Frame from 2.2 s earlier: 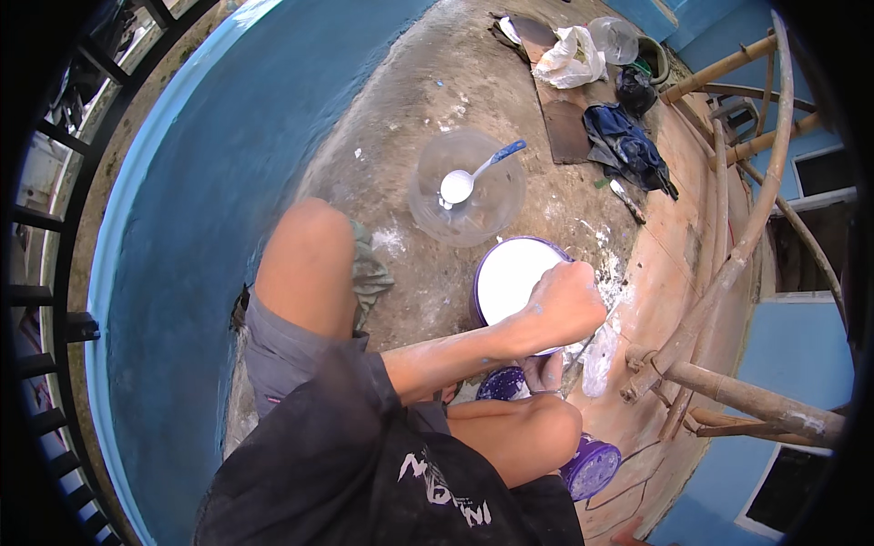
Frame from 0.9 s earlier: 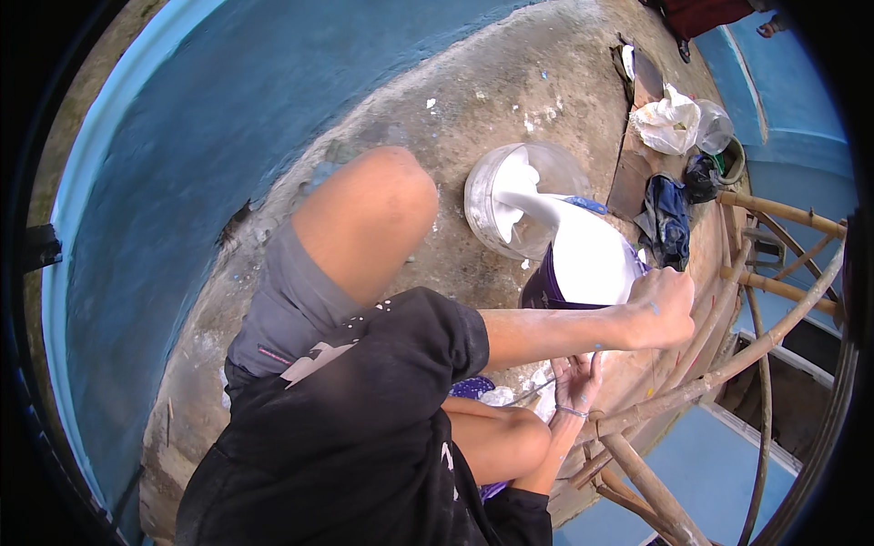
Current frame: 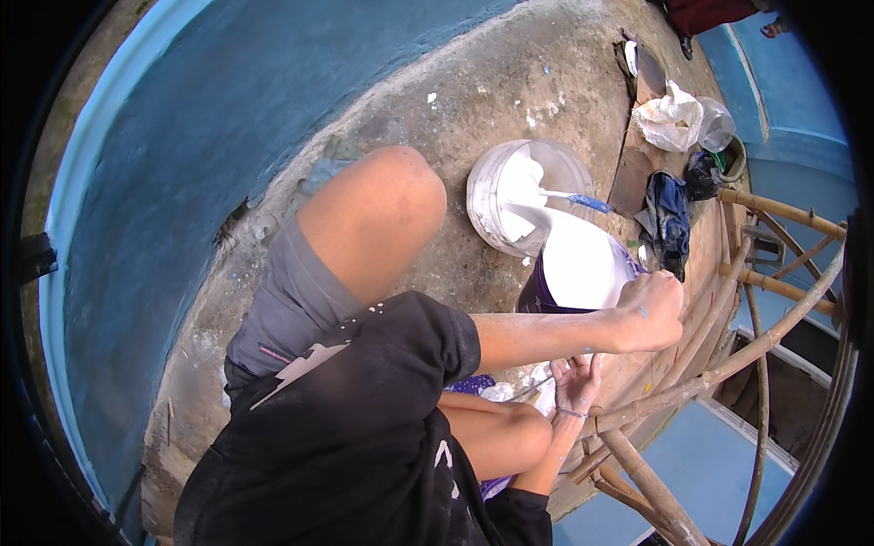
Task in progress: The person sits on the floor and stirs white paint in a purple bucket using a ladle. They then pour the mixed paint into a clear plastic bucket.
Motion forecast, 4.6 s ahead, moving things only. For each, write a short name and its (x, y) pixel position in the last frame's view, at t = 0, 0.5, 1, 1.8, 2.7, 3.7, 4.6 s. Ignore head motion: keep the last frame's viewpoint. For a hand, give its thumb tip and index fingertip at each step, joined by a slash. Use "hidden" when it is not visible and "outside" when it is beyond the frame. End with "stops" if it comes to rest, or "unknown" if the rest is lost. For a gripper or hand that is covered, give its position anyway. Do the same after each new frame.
purple paint bucket: (576, 273) (576, 276) (578, 283) (578, 287) (579, 290) (548, 308) (549, 312)
left hand: (661, 321)/(659, 310) (656, 327)/(654, 321) (654, 334)/(649, 327) (650, 335)/(648, 329) (648, 341)/(645, 335) (614, 350)/(604, 346) (581, 364)/(578, 354)
right hand: (600, 354)/(569, 345) (601, 360)/(570, 350) (602, 366)/(572, 356) (604, 367)/(576, 357) (603, 367)/(581, 357) (561, 375)/(548, 364) (528, 363)/(520, 351)

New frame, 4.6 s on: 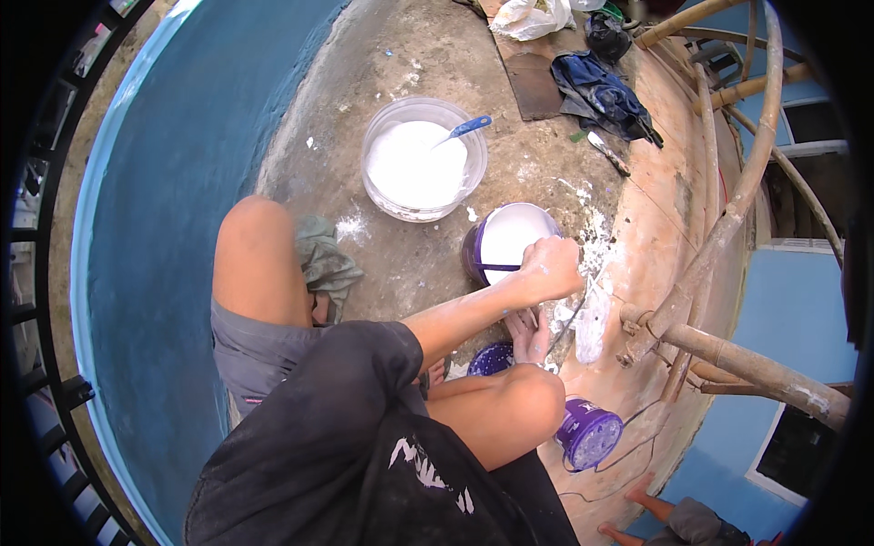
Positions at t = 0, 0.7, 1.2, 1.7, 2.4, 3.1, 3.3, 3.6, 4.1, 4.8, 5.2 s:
ladle with blue handle: (445, 139) (445, 139) (438, 161) (433, 153) (405, 179) (467, 176) (545, 222) (548, 277) (512, 263) (543, 262) (530, 279)
left hand: (570, 277)/(563, 269) (511, 351)/(517, 338) (466, 325)/(478, 316) (451, 330)/(461, 313) (413, 360)/(417, 343) (404, 352)/(413, 338) (422, 325)/(424, 310) (467, 280)/(464, 255) (479, 291)/(474, 244) (492, 274)/(481, 256) (494, 277)/(483, 259)
right hand: (540, 309)/(528, 302) (559, 166)/(566, 141) (453, 163)/(471, 157) (460, 178)/(468, 174) (424, 182)/(436, 193) (508, 207)/(506, 221) (581, 275)/(574, 280) (561, 295)/(566, 295) (513, 264)/(516, 262) (549, 268)/(547, 265) (541, 278)/(535, 286)

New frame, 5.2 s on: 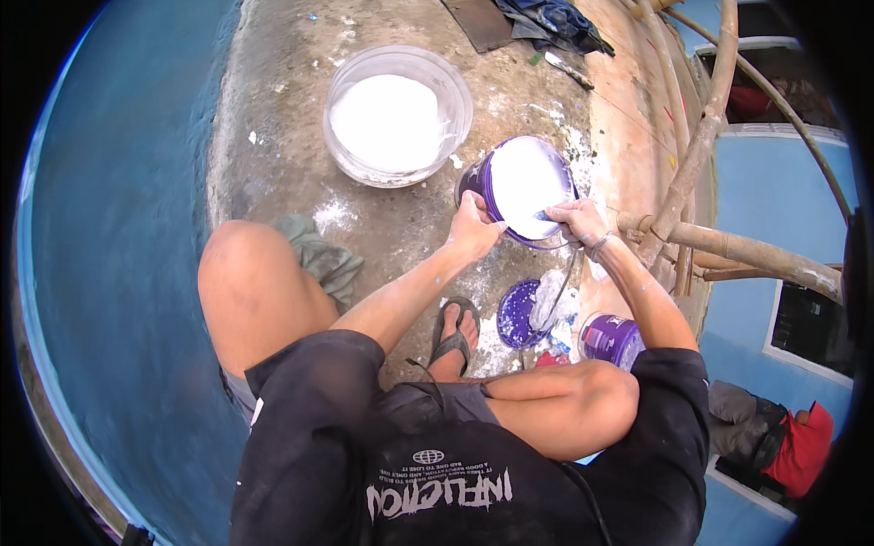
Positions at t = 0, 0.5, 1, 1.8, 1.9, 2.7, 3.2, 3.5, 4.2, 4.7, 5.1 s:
ladle with blue handle: (542, 214) (561, 195) (566, 209) (546, 190) (549, 192) (583, 209) (570, 200) (582, 190) (519, 206) (539, 190) (526, 220)
right hand: (550, 210)/(546, 219) (578, 207)/(580, 202) (587, 212)/(583, 213) (553, 193)/(551, 191) (558, 190)/(554, 191) (608, 230)/(604, 230) (580, 215)/(579, 213) (602, 219)/(604, 221) (533, 212)/(530, 211) (549, 195)/(546, 194) (540, 224)/(541, 219)

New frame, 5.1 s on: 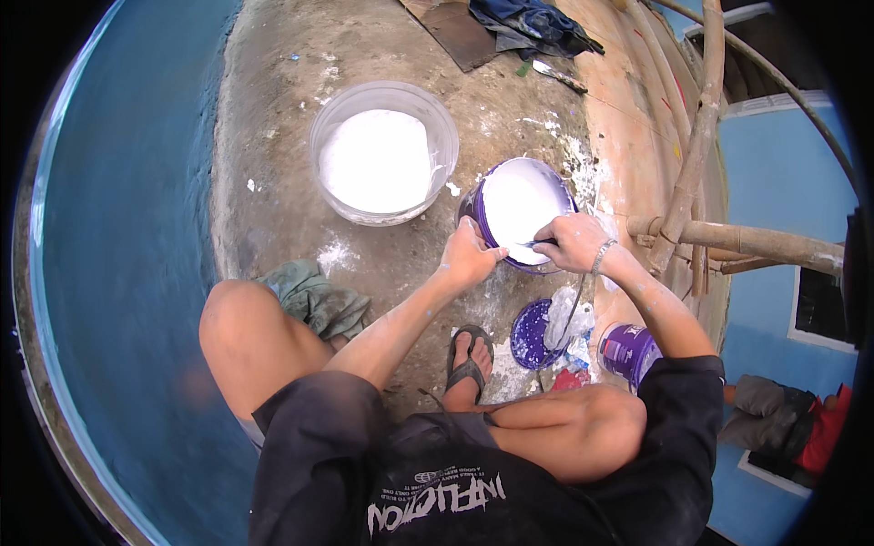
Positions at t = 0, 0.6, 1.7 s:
ladle with blue handle: (527, 244) (526, 240) (543, 217)
right hand: (540, 247)/(542, 241) (539, 241)/(539, 238) (547, 222)/(549, 215)

